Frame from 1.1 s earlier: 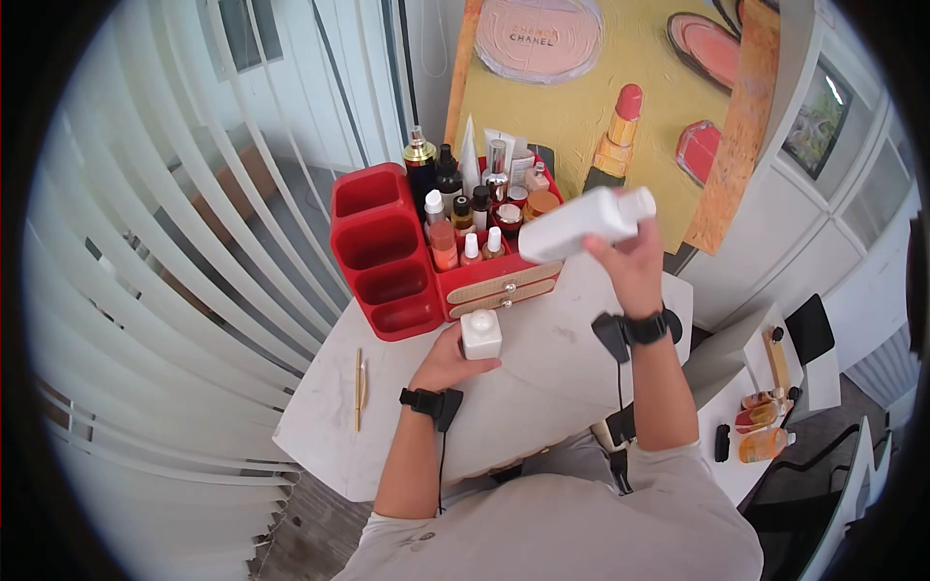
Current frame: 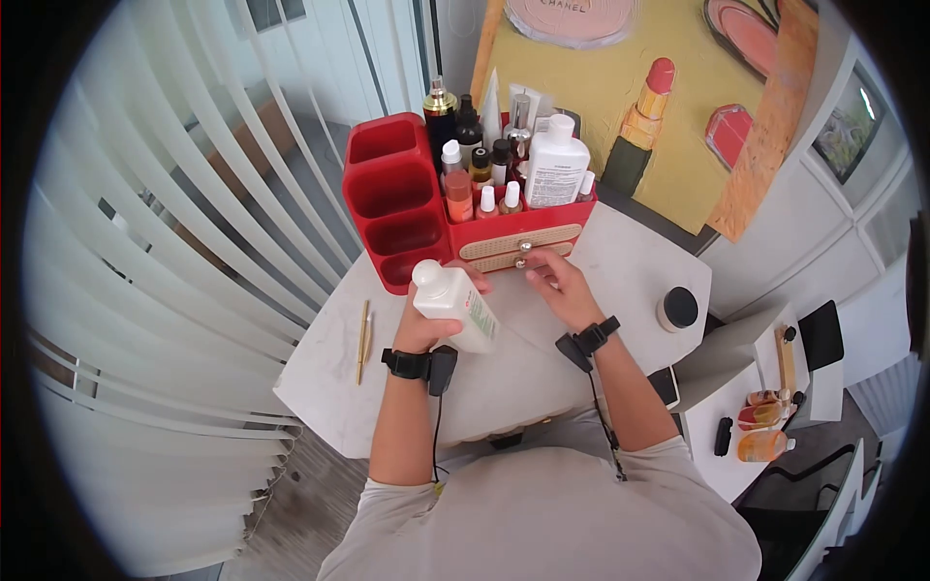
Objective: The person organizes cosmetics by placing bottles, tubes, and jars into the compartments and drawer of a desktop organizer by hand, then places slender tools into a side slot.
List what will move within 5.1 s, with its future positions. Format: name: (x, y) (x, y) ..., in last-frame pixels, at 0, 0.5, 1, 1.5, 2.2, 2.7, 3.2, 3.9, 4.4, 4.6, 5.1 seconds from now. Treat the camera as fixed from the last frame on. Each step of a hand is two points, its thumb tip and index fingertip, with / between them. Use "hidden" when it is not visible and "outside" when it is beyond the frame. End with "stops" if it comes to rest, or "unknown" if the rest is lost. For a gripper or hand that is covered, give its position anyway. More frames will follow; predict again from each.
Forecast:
slim white bottle with green label: (456, 306) (461, 300) (532, 285) (511, 269) hidden hidden hidden hidden hidden hidden hidden
lower red drawer with woven front: (519, 260) (532, 286) (547, 301) (537, 286) (525, 256) stops
upper red drawer with woven front: (520, 241) (520, 241) (520, 241) (520, 241) (522, 240) (533, 273) (519, 280) (518, 243) stops
round jar with black lid: (677, 308) (677, 308) (677, 308) (677, 308) (677, 308) (659, 269) (539, 277) hidden hidden hidden hidden
slender white and gold cosmetic tool: (369, 336) (369, 336) (369, 336) (369, 336) (369, 336) (369, 336) (369, 336) (369, 336) (373, 331) (400, 330) (371, 287)
left hand: (462, 329)/(473, 276) (490, 348)/(469, 276) (531, 311)/(516, 280) (405, 272)/(465, 256) (528, 262)/(529, 239) (544, 357)/(551, 318) (549, 360)/(556, 323) (538, 294)/(524, 245) (377, 347)/(366, 347) (399, 345)/(389, 344) (381, 288)/(380, 283)
right hand: (529, 275)/(528, 259) (544, 323)/(539, 313) (546, 354)/(544, 336) (544, 325)/(542, 310) (628, 295)/(649, 261) (646, 276)/(673, 240) (544, 295)/(542, 246) (602, 240)/(599, 235) stops

